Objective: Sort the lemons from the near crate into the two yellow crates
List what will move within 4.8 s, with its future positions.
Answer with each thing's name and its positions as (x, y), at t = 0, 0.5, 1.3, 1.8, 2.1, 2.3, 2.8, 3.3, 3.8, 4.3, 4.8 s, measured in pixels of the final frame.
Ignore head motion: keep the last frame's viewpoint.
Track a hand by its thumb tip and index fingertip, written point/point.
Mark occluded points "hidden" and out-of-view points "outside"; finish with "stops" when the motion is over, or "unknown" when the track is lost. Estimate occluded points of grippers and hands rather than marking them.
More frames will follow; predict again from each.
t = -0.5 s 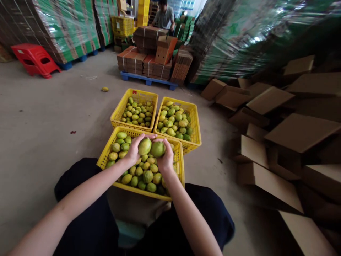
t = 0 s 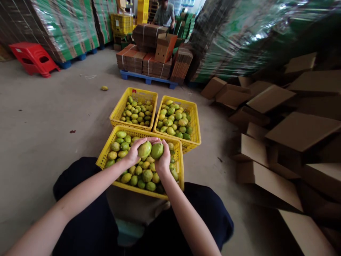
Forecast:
pale yellow-green lemon: (144, 149) (144, 150) (145, 149) (141, 147) (137, 146) (134, 145) (133, 141) (138, 153) (136, 143) (135, 140) (138, 151)
green lemon: (157, 150) (156, 150) (156, 150) (152, 149) (147, 150) (146, 151) (155, 144) (143, 143) (149, 144) (156, 147) (159, 154)
left hand: (147, 139)/(155, 141) (146, 138)/(153, 140) (147, 143)/(156, 144) (144, 141)/(148, 143) (140, 133)/(145, 142) (137, 131)/(142, 141) (134, 129)/(140, 130) (140, 133)/(145, 135) (135, 128)/(141, 139) (131, 130)/(135, 132) (144, 132)/(144, 144)
right hand: (164, 140)/(157, 144) (164, 139)/(157, 146) (156, 151)/(155, 142) (147, 153)/(146, 142) (144, 151)/(144, 141) (145, 149)/(145, 141) (150, 143)/(153, 134) (133, 158)/(136, 145) (144, 147)/(152, 138) (160, 140)/(153, 138) (161, 141)/(157, 146)

